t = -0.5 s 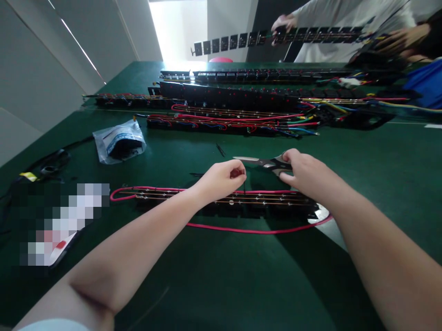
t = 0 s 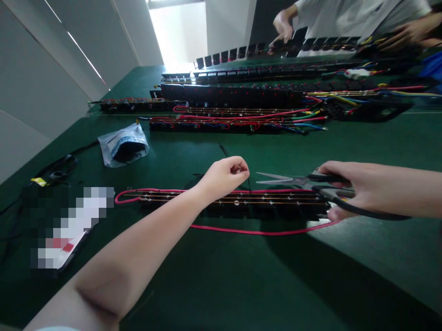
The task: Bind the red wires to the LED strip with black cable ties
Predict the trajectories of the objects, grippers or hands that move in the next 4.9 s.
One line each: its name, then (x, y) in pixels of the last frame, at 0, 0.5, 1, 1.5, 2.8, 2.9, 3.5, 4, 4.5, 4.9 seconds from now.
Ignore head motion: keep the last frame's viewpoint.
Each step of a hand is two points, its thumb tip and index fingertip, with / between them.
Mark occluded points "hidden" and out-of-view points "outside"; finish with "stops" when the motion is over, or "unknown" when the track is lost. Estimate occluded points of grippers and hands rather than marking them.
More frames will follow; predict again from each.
gray-handled scissors: (309, 185) (282, 190) (273, 192) (274, 190) (271, 190) (274, 188) (302, 182) (302, 182) (291, 184) (273, 185)
black cable tie tail: (249, 181) (248, 182) (251, 182) (250, 182) (248, 178) (245, 176) (247, 178) (235, 170) (214, 137) (214, 137)
left hand: (248, 174)/(247, 176) (248, 174)/(248, 176) (252, 174)/(251, 177) (252, 174)/(251, 176) (246, 170)/(246, 172) (244, 168)/(244, 170) (244, 173)/(244, 176) (235, 160)/(232, 159) (221, 163)/(222, 165) (229, 175)/(229, 179)
right hand: (319, 207)/(312, 185) (287, 214)/(280, 185) (276, 215)/(275, 189) (280, 216)/(279, 190) (274, 212)/(279, 193) (280, 209)/(282, 191) (300, 202)/(310, 188) (300, 200)/(304, 189) (293, 204)/(297, 192) (278, 206)/(276, 190)

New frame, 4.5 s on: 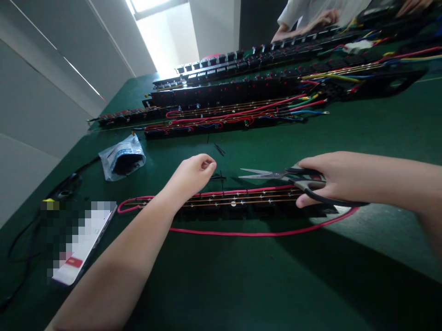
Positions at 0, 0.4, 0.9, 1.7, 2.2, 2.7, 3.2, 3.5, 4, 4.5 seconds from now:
gray-handled scissors: (290, 178) (271, 182) (257, 187) (249, 190) (248, 190) (251, 182) (270, 163) stops
black cable tie tail: (222, 183) (222, 182) (224, 183) (225, 180) (225, 179) (214, 167) (216, 151) stops
left hand: (215, 165)/(217, 166) (223, 177)/(225, 181) (224, 177)/(227, 181) (226, 178)/(228, 180) (224, 177)/(227, 179) (213, 163)/(214, 164) (201, 161)/(197, 148) (206, 163)/(206, 154) (212, 168)/(214, 165) (214, 169)/(216, 168)
right hand: (295, 200)/(299, 186) (277, 205)/(275, 187) (264, 209)/(265, 192) (250, 214)/(258, 192) (250, 216)/(258, 191) (251, 203)/(261, 181) (264, 179)/(284, 167) (277, 173)/(290, 166) (280, 167)/(282, 160) (265, 171)/(270, 177)

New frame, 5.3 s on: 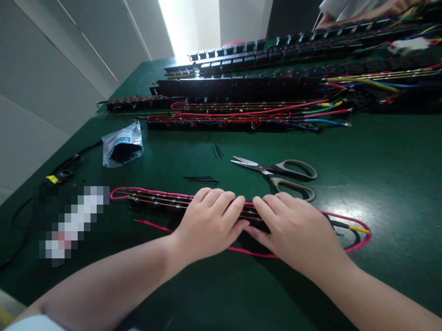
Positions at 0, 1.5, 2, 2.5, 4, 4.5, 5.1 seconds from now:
black LED strip with red wires: (231, 211) (219, 209) (220, 210) (216, 209) (211, 209) (216, 217) (214, 217)
black cable tie: hidden (209, 180) (210, 178) (257, 203) (257, 226) (254, 226) (247, 219)
left hand: (244, 220)/(244, 202) (205, 178)/(208, 179) (213, 181)/(213, 177) (241, 233)/(254, 210) (244, 218)/(241, 201) (252, 220)/(243, 208) (249, 218)/(240, 206)
right hand: (247, 220)/(254, 206) (242, 217)/(257, 206) (244, 217)/(257, 207) (262, 206)/(256, 200) (259, 248)/(260, 259) (265, 248)/(258, 257) (254, 230)/(249, 228)

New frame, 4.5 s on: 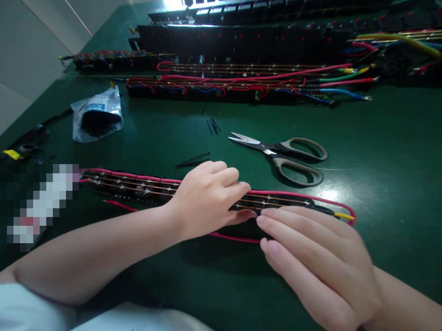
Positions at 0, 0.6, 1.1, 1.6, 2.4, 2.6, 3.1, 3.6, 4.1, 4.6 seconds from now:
black cable tie: (258, 212) (247, 204) (245, 201) (245, 202) (246, 201) (248, 200) (253, 192) (253, 197) (256, 197) (259, 197)
left hand: (253, 205)/(243, 190) (249, 202)/(239, 189) (245, 201)/(239, 191) (248, 209)/(239, 191) (247, 206)/(258, 185) (249, 206)/(263, 175) (246, 205)/(253, 190) (250, 206)/(249, 194) (247, 204)/(250, 192) (244, 203)/(249, 194)
right hand: (270, 238)/(261, 249) (254, 215)/(250, 214) (253, 209)/(251, 215) (254, 209)/(252, 219) (255, 207)/(255, 219) (254, 209)/(254, 219) (256, 209)/(254, 217) (256, 208)/(255, 214) (258, 201)/(257, 199) (260, 199)/(258, 199)

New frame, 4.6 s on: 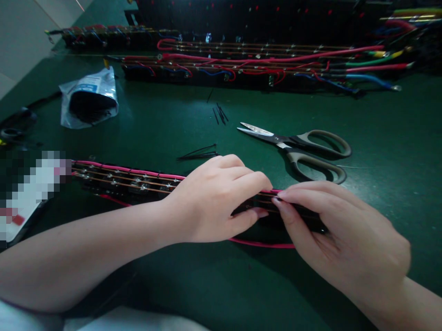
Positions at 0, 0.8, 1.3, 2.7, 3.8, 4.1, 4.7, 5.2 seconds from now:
black cable tie: (277, 198) (276, 196) (275, 195) (273, 196) (272, 195) (271, 195) (269, 192) (268, 191)
left hand: (258, 204)/(264, 194) (258, 204)/(265, 196) (256, 202)/(267, 193) (255, 199)/(262, 190) (261, 208)/(261, 189) (262, 213)/(262, 190) (259, 210)/(261, 191) (258, 208)/(261, 191)

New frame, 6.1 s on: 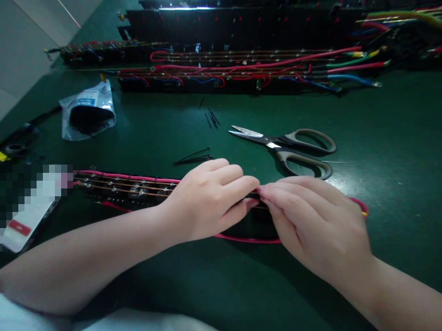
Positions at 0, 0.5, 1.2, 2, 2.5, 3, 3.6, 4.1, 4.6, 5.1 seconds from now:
black cable tie: (258, 192) (258, 193) (251, 191) (247, 189) (246, 188) (242, 185) (240, 179) (245, 184) (239, 180) (242, 184)
left hand: (252, 194)/(253, 191) (251, 192)/(250, 196) (242, 186)/(248, 189) (243, 187)/(245, 193) (245, 182)/(245, 187) (237, 175)/(237, 182) (238, 173)/(241, 178) (240, 181)/(243, 187) (236, 178)/(241, 184) (238, 180)/(241, 182)
right hand: (269, 198)/(260, 197) (271, 206)/(257, 207) (258, 208)/(262, 190) (249, 216)/(249, 201) (254, 215)/(250, 198) (253, 214)/(249, 197) (253, 215)/(249, 198) (254, 213)/(250, 198) (252, 214)/(245, 197) (253, 213)/(250, 201)

